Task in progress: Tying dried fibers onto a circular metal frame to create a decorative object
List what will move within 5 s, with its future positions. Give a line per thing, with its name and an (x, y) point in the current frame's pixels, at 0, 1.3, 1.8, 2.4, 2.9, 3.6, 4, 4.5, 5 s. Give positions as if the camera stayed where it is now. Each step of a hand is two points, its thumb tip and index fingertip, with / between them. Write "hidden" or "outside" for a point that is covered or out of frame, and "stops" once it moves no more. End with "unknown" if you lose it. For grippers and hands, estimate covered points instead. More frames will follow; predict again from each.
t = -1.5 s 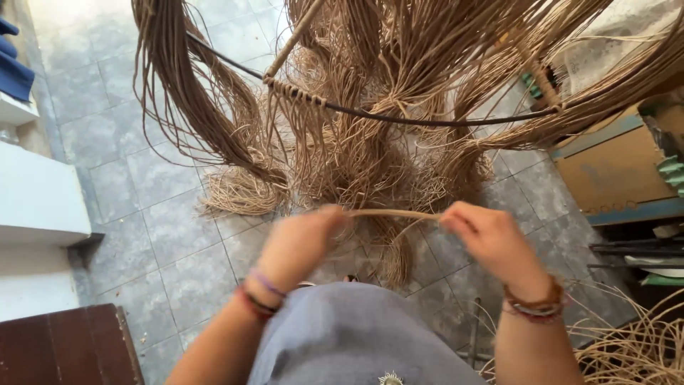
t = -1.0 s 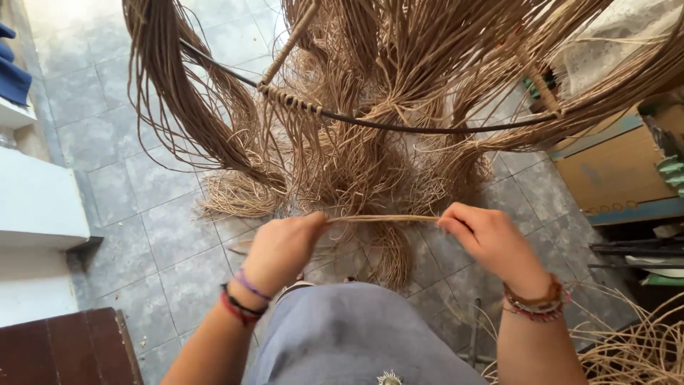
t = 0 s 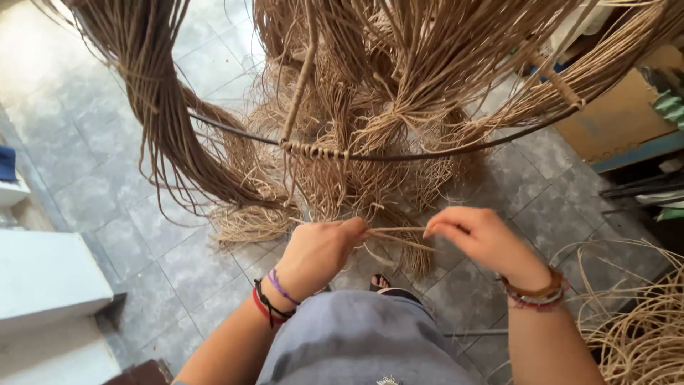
folded tan fiber strand: (395, 230) (412, 153) (436, 174) (435, 166) (430, 181) (430, 174) (422, 181) (421, 179) (419, 192)
left hand: (364, 238)/(355, 241) (412, 169)/(396, 136) (449, 227)/(437, 223) (453, 215)/(453, 214) (409, 210)/(419, 208) (452, 210)/(442, 222) (424, 262)/(407, 268) (439, 212)/(430, 227) (434, 223)/(431, 225)
right hand: (434, 227)/(427, 230) (427, 156)/(419, 147) (450, 209)/(437, 208) (447, 188)/(441, 184) (438, 191)/(437, 188) (441, 187)/(436, 180) (433, 192)/(429, 184) (432, 194)/(427, 187) (434, 204)/(420, 194)

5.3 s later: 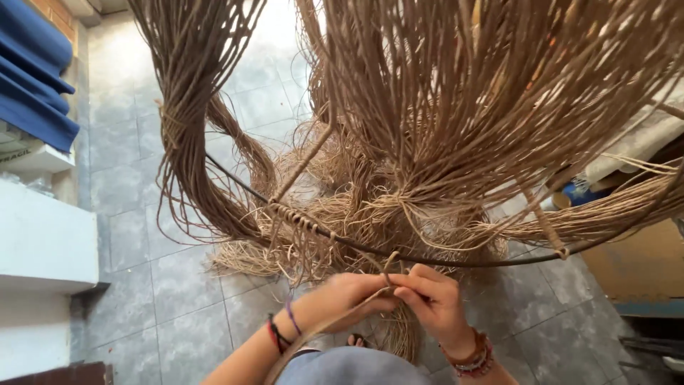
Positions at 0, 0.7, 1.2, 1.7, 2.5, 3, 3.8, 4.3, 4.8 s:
folded tan fiber strand: (388, 273) (377, 265) (380, 276) (369, 287) (385, 266) (382, 264) (341, 256) (312, 224) hidden
left hand: (393, 307)/(397, 294) (349, 301)/(377, 286) (323, 189)/(328, 232) (311, 265)/(337, 295) (371, 269)/(395, 258) (401, 277)/(404, 260) (354, 296)/(341, 289) (329, 313)/(298, 293) outside
right hand: (398, 290)/(390, 276) (387, 296)/(376, 287) (393, 288)/(379, 288) (383, 287)/(363, 296) (399, 284)/(406, 257) (404, 272)/(410, 271) (396, 266)/(403, 261) outside outside

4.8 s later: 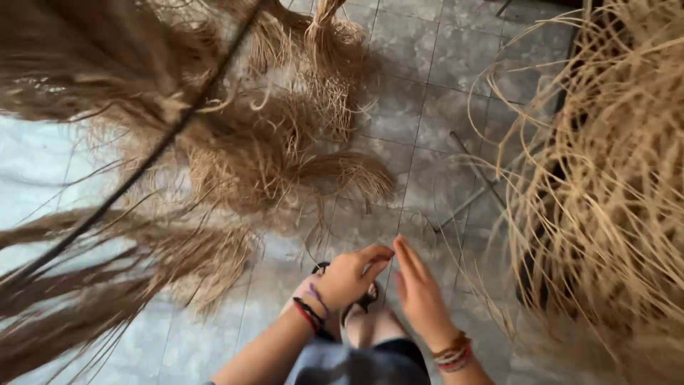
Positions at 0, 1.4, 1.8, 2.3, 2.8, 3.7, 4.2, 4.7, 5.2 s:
short bent fiber strand: hidden (356, 163) (389, 155) (616, 251) outside outside outside outside outside
left hand: (386, 264)/(392, 255) (356, 180)/(355, 168) (382, 198)/(386, 175) (550, 281)/(573, 272) outside outside outside outside outside
right hand: (396, 274)/(396, 243) (368, 204)/(370, 189) (389, 214)/(396, 190) (539, 311)/(514, 305) outside outside outside outside outside

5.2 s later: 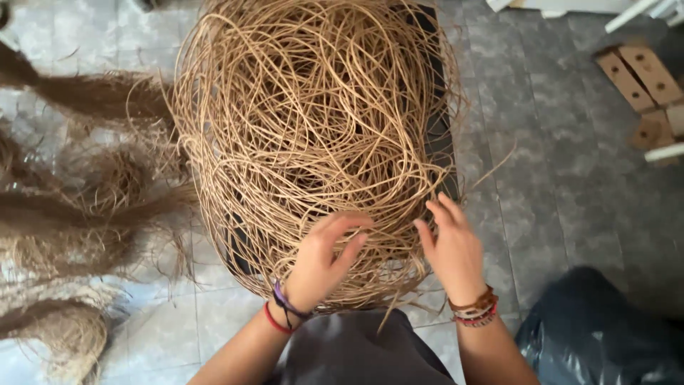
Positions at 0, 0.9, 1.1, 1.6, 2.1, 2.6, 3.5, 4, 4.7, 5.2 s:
long tan fiber strand: hidden (328, 247) (329, 257) (311, 242) (270, 232) (272, 240) (279, 231) (269, 218) (282, 234) (285, 229)
left hand: (364, 234)/(374, 224) (306, 222)/(352, 229) (333, 237)/(358, 250) (315, 233)/(306, 234) (243, 255)/(241, 257) (235, 267)/(250, 269) (256, 272)/(279, 262) (266, 226)/(272, 241) (258, 236)/(269, 236) (287, 224)/(284, 232)
right hand: (415, 221)/(428, 203) (322, 280)/(319, 271) (314, 290)/(308, 278) (327, 264)/(310, 252) (334, 190)/(306, 210) (330, 193)/(315, 198) (318, 167)/(306, 174) (280, 187)/(257, 196) (310, 186)/(303, 202) (282, 227)/(275, 227)

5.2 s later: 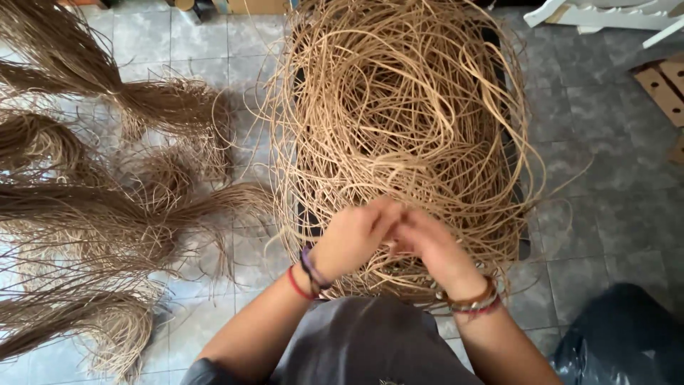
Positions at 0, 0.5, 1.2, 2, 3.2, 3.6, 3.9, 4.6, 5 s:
long tan fiber strand: (393, 225) (386, 212) (394, 232) (371, 244) outside outside outside (14, 314) outside
left hand: (401, 219)/(391, 227) (406, 204)/(408, 202) (406, 229)/(407, 228) (356, 256)/(357, 253) outside outside outside/(107, 384) outside outside
right hand: (392, 222)/(377, 223) (357, 251)/(356, 268) (362, 274)/(358, 271) (396, 224)/(367, 230) outside outside outside (44, 291)/(54, 288) outside

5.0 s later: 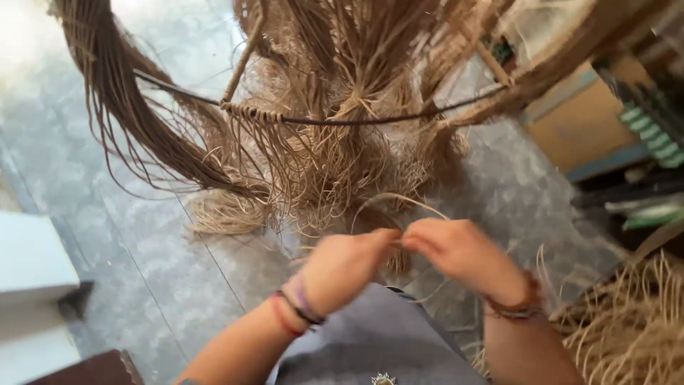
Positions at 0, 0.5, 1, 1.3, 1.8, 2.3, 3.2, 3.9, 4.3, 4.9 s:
long tan fiber strand: (398, 240) (378, 202) (361, 199) (378, 193) (379, 192) (383, 184) (392, 163) (393, 140) (384, 155) (385, 160)
left hand: (386, 249)/(396, 235) (331, 223)/(336, 221) (322, 219)/(320, 219) (375, 199)/(371, 190) (355, 192)/(355, 195) (355, 188)/(357, 174) (392, 192)/(377, 198) (395, 126)/(385, 116) (385, 167)/(381, 164) (388, 172)/(396, 154)
right hand: (407, 241)/(403, 242) (421, 199)/(419, 203) (402, 193)/(401, 198) (393, 197)/(382, 193) (407, 196)/(413, 197) (415, 172)/(404, 169) (413, 170)/(403, 160) (408, 163)/(401, 149) (389, 179)/(384, 183) (394, 181)/(389, 180)

